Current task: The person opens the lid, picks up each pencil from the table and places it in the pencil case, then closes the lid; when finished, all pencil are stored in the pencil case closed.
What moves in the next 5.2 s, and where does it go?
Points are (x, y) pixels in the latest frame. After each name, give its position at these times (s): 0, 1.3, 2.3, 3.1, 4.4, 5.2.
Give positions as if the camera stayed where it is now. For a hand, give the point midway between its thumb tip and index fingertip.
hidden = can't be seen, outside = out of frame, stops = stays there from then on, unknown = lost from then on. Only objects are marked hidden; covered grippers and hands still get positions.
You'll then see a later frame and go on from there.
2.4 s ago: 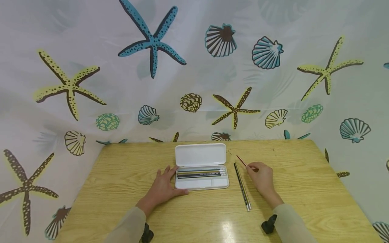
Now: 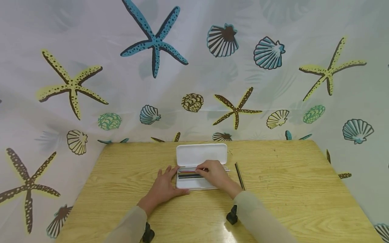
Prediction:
red pencil: (204, 170) (200, 173) (199, 177) stops
yellow pencil: (241, 177) (241, 177) (241, 177) (241, 177) (246, 185) (253, 171)
right hand: (186, 166) (182, 168) (204, 158) (225, 163) (229, 171) (234, 163)

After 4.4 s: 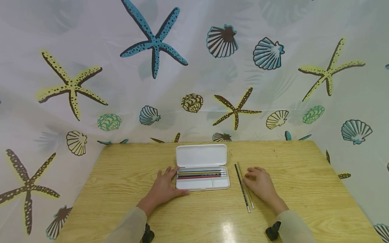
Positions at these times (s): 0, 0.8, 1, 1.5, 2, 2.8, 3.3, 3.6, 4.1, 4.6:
yellow pencil: (246, 185) (253, 172) (250, 170) (240, 169) (225, 170) (206, 171) (202, 172) (201, 173) (201, 175) (202, 176)
right hand: (229, 171) (234, 163) (230, 162) (219, 162) (203, 164) (186, 166) (183, 168) (182, 168) (183, 167) (194, 161)

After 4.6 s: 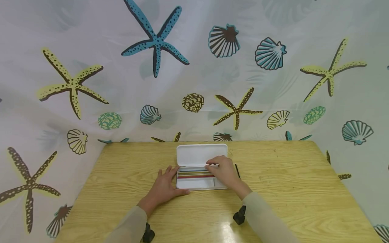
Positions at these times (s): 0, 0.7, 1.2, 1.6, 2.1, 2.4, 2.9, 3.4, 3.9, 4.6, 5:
dark green pencil: (238, 172) (238, 172) (238, 172) (245, 188) (247, 184) (249, 179) (247, 171) (233, 170) (218, 170) (204, 170) (202, 171)
right hand: (194, 160) (217, 160) (223, 165) (224, 168) (225, 169) (228, 166) (222, 161) (208, 161) (195, 163) (183, 164) (182, 166)

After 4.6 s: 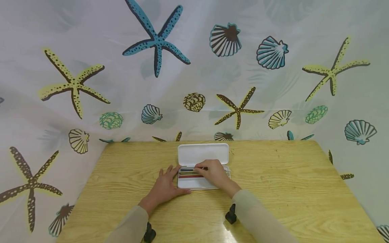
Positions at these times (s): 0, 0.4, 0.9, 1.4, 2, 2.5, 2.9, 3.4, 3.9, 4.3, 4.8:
right hand: (184, 164) (183, 165) (183, 167) (183, 166) (192, 153) (195, 143) (191, 143) (192, 145) (193, 149) (194, 155) (195, 166)

